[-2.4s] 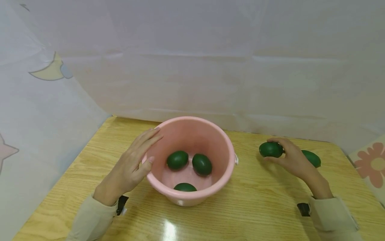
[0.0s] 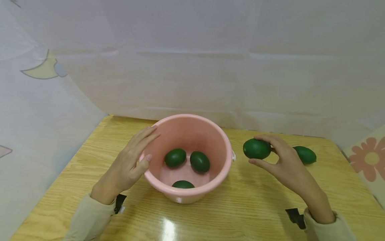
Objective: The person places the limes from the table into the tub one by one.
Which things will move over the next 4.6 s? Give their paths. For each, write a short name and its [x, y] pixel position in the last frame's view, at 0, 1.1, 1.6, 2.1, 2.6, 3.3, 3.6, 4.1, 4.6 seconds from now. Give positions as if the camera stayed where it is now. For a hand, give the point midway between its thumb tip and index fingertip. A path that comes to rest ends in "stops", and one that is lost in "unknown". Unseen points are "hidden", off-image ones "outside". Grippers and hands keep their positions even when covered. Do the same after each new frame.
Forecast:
green lime: [257, 149] [251, 139] [239, 138] [227, 139] [212, 144] [197, 149] [192, 150] [183, 154] [180, 161]
right hand: [257, 150] [251, 142] [242, 142] [228, 143] [212, 149] [195, 153] [191, 153] [182, 157] [181, 165]

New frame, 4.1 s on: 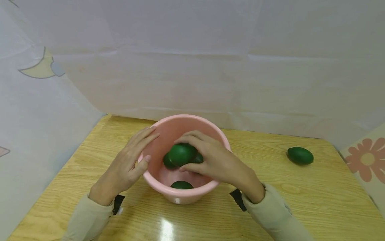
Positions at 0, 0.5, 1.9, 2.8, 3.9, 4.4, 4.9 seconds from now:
green lime: [182, 155] [179, 162] [184, 169] stops
right hand: [181, 158] [180, 166] [179, 166] [180, 161] [191, 149] [207, 148] [227, 144]

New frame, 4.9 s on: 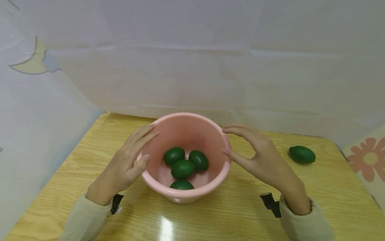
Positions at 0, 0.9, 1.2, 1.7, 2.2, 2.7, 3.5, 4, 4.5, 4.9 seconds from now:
right hand: [228, 144] [253, 142] [256, 144] [265, 147] [269, 148] [275, 147] [287, 147] [292, 147] [295, 148] [297, 150]

